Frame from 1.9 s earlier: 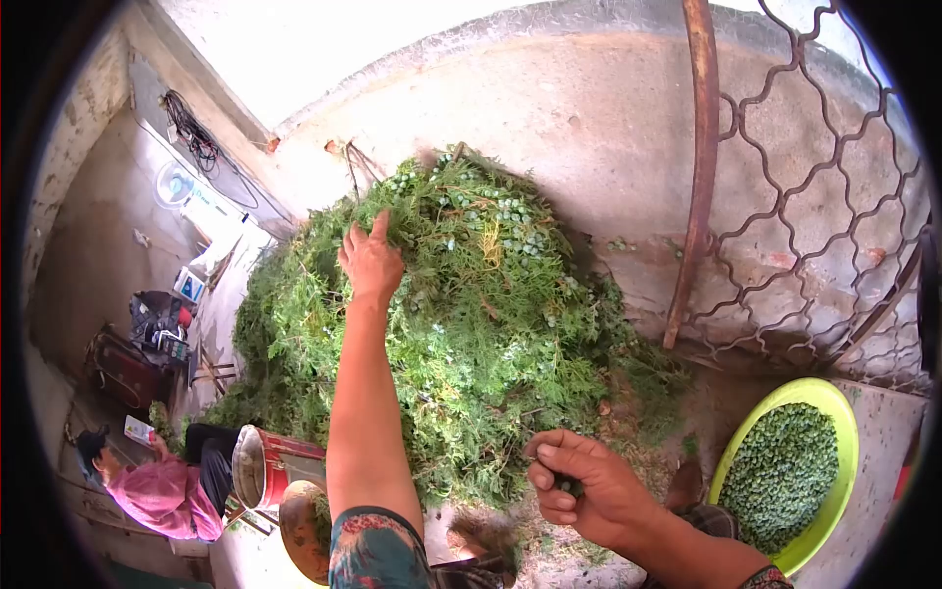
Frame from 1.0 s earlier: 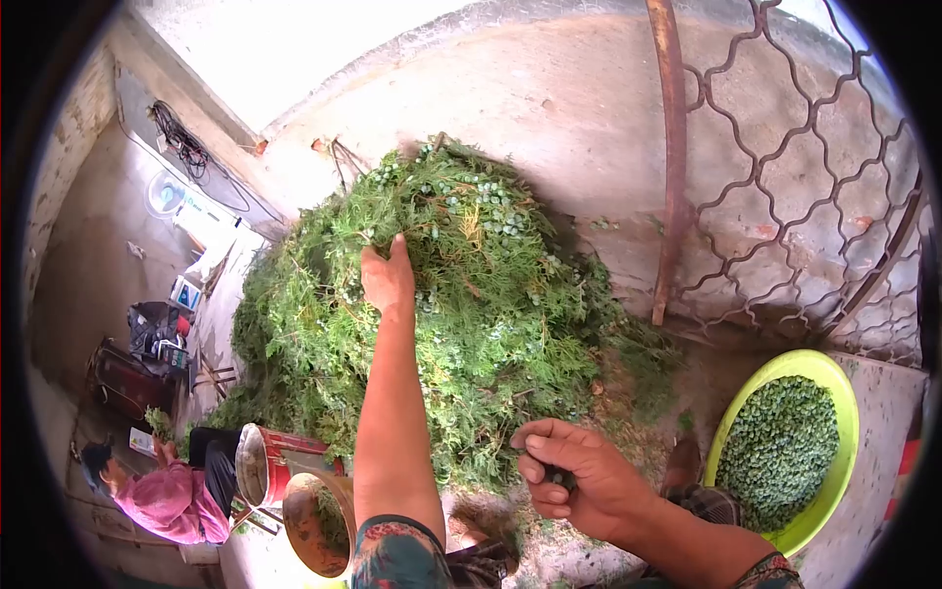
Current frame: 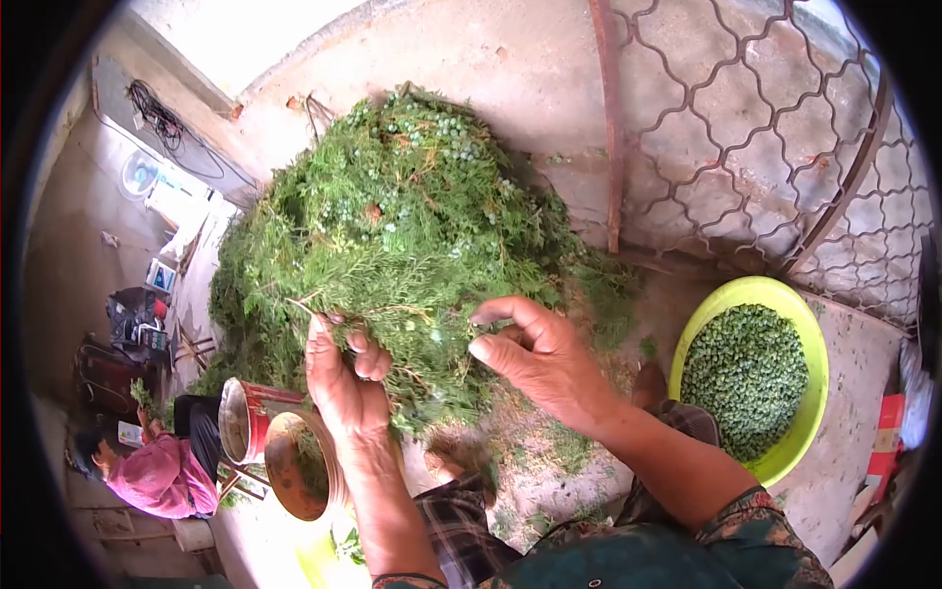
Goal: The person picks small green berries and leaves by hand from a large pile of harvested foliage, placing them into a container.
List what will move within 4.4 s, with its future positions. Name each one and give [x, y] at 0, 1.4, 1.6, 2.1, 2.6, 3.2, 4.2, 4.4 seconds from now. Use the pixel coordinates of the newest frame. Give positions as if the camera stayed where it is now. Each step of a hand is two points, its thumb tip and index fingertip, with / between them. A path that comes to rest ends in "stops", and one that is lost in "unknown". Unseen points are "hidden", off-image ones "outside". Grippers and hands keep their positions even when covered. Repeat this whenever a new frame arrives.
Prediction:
green cypress branch: [400, 309] [388, 361] [389, 361] [426, 363] [459, 365] [436, 361] [422, 355] [419, 358]
handful of green berries: [497, 327] [478, 386] [484, 385] [770, 309] hidden hidden hidden hidden
handful of green berries: hidden hidden hidden hidden hidden [486, 424] [512, 346] [515, 345]
left hand: [313, 323]/[332, 316] [328, 341]/[332, 337] [333, 340]/[331, 338] [379, 332]/[380, 338] [415, 333]/[422, 337] [403, 336]/[408, 337] [354, 368]/[369, 343] [351, 366]/[363, 343]
right hand: [477, 344]/[477, 321] [485, 346]/[452, 373] [485, 355]/[455, 372] [779, 273]/[764, 269] [478, 397]/[503, 353] [474, 407]/[469, 428] [544, 311]/[488, 333] [536, 318]/[493, 328]

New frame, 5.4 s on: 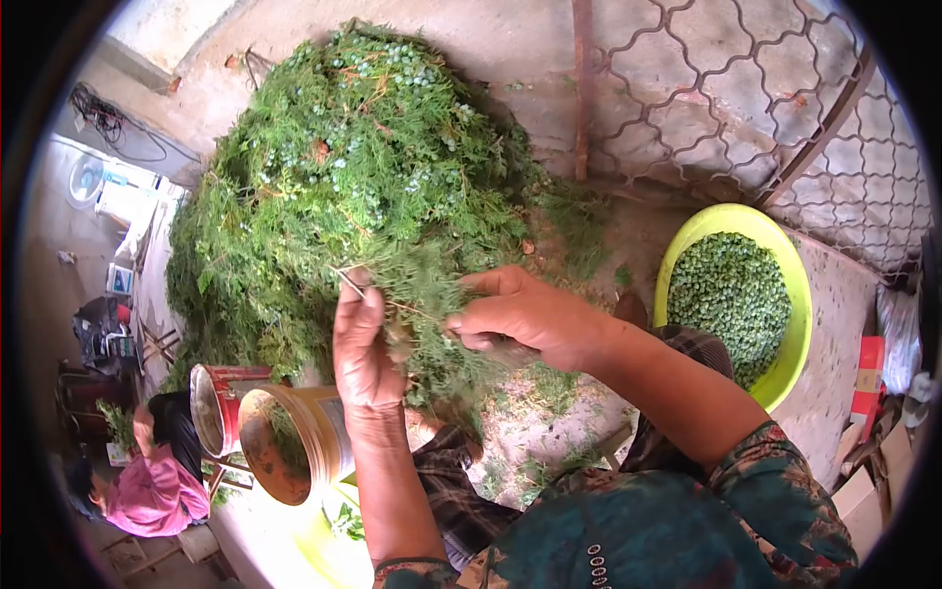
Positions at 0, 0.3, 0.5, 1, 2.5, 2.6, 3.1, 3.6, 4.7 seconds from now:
green cypress branch: [421, 312] [442, 320] [443, 320] [343, 307] [455, 329] [450, 330] [455, 336] [452, 332] [447, 291]
handful of green berries: [494, 330] [491, 345] [492, 335] [494, 313] [487, 285] [491, 281] [765, 251] hidden hidden
left hand: [368, 288]/[361, 273] [428, 300]/[406, 270] [421, 289]/[390, 276] [345, 294]/[319, 281] [434, 287]/[453, 280] [422, 285]/[433, 277] [399, 288]/[399, 294] [379, 285]/[378, 291] [439, 288]/[458, 289]
right hand: [461, 324]/[459, 338] [468, 332]/[476, 354] [459, 331]/[456, 346] [494, 261]/[447, 297] [491, 267]/[481, 268] [501, 259]/[480, 262] [782, 231]/[766, 235] [549, 395]/[535, 332] [470, 310]/[471, 321]

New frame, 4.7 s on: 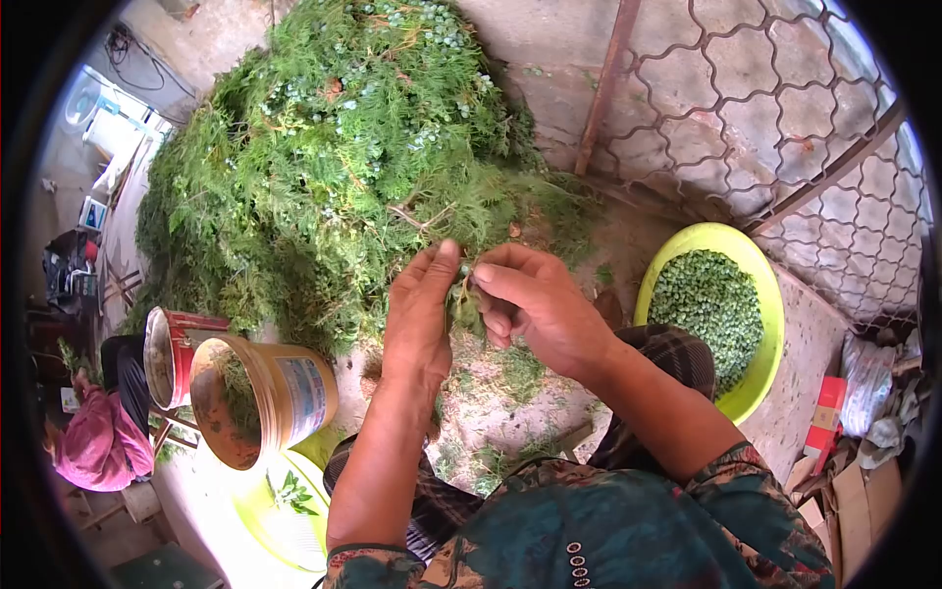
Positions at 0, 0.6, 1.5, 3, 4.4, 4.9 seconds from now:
green cypress branch: [459, 243] [424, 239] [417, 257] [380, 237] [428, 255] [509, 240]
handful of green berries: hidden hidden [481, 290] [512, 291] [536, 287] [542, 288]
left hand: [450, 239]/[466, 246] [382, 232]/[391, 228] [384, 240]/[393, 244] [377, 239]/[363, 235] [396, 253]/[398, 239] [501, 274]/[479, 270]
right hand: [485, 265]/[482, 279] [499, 264]/[491, 267] [458, 308]/[457, 291] [513, 254]/[479, 280] [523, 250]/[506, 246] [544, 232]/[519, 230]

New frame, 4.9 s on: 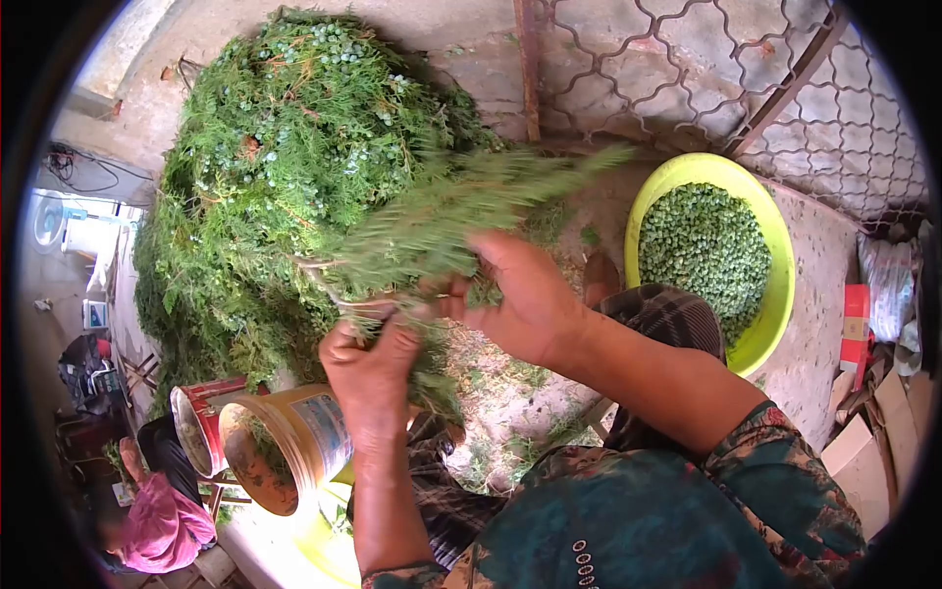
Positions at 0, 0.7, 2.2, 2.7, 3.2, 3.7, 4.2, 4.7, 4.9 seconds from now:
green cypress branch: [419, 265] [399, 270] [398, 277] [330, 298] [330, 295] [307, 288] [292, 283] [316, 282] [332, 287]
left hand: [419, 305]/[398, 306] [410, 290]/[403, 276] [401, 290]/[397, 281] [326, 295]/[334, 290] [305, 302]/[308, 286] [310, 298]/[306, 289] [288, 295]/[289, 304] [307, 288]/[308, 292] [348, 289]/[352, 287]
right hand: [467, 237]/[443, 241] [451, 252]/[431, 251] [437, 265]/[416, 283] [441, 272]/[430, 290] [749, 247]/[752, 230] [367, 342]/[366, 300] [369, 343]/[381, 320] [377, 286]/[380, 313] [382, 262]/[379, 287]

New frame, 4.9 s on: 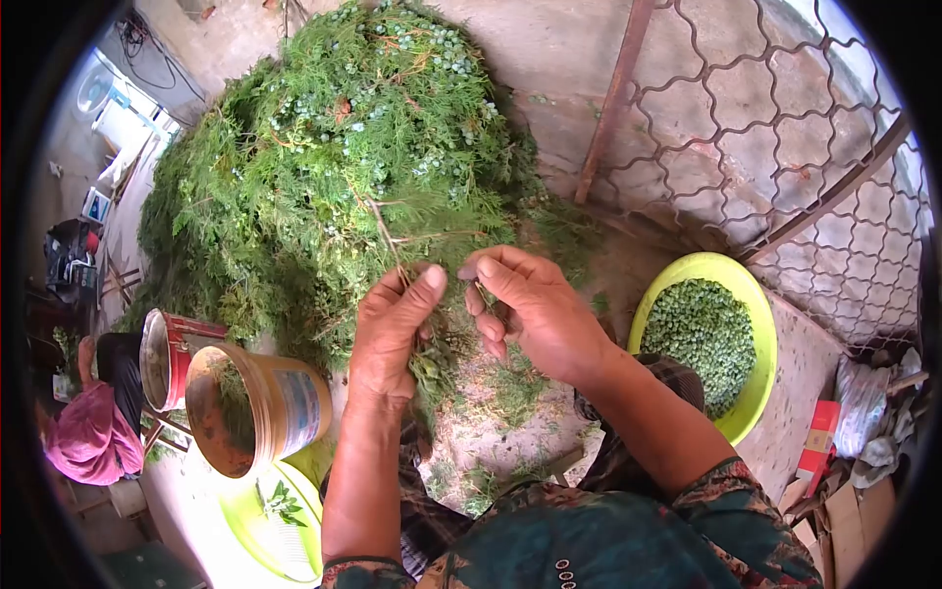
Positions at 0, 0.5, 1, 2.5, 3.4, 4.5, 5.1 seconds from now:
green cypress branch: [419, 265] [446, 262] [405, 265] [377, 285] [371, 273] [358, 283] [377, 276]
handful of green berries: [493, 305] hidden hidden [430, 336] [437, 336] [408, 333] [447, 331]
left hand: [437, 272]/[437, 272] [468, 292]/[465, 295] [369, 247]/[383, 250] [335, 264]/[365, 266] [308, 270]/[338, 263] [323, 285]/[347, 267] [324, 282]/[347, 267]
right hand: [487, 259]/[468, 280] [477, 269]/[478, 255] [474, 294]/[478, 321] [402, 348]/[398, 326] [413, 341]/[415, 326] [420, 349]/[403, 326] [414, 335]/[417, 318]

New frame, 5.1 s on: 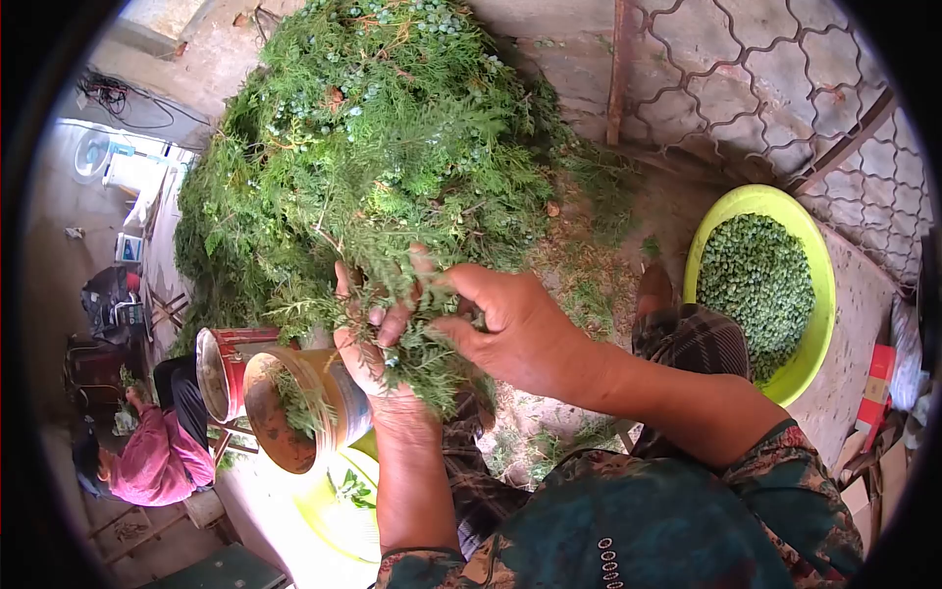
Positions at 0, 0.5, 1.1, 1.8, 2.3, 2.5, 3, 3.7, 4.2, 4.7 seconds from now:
green cypress branch: [390, 265] [407, 272] [348, 274] [419, 269] [418, 269] [421, 272] [404, 276] [394, 253] [376, 272] [362, 276]
handful of green berries: [471, 314] [484, 336] [493, 311] [522, 269] [491, 299] [480, 310] [455, 335] [474, 314] [470, 324] [454, 351]
left hand: [337, 281]/[355, 263] [367, 275]/[394, 256] [320, 290]/[336, 276] [376, 251]/[390, 250] [365, 261]/[398, 250] [381, 278]/[408, 260] [373, 282]/[388, 259] [361, 270]/[381, 261] [328, 292]/[355, 266] [328, 290]/[337, 255]
right hand: [435, 324]/[436, 303] [462, 320]/[454, 334] [474, 281]/[455, 291] [520, 208]/[480, 254] [457, 342]/[430, 322] [457, 340]/[433, 319] [429, 344]/[422, 327] [441, 320]/[439, 308] [432, 331]/[430, 336] [427, 356]/[417, 340]

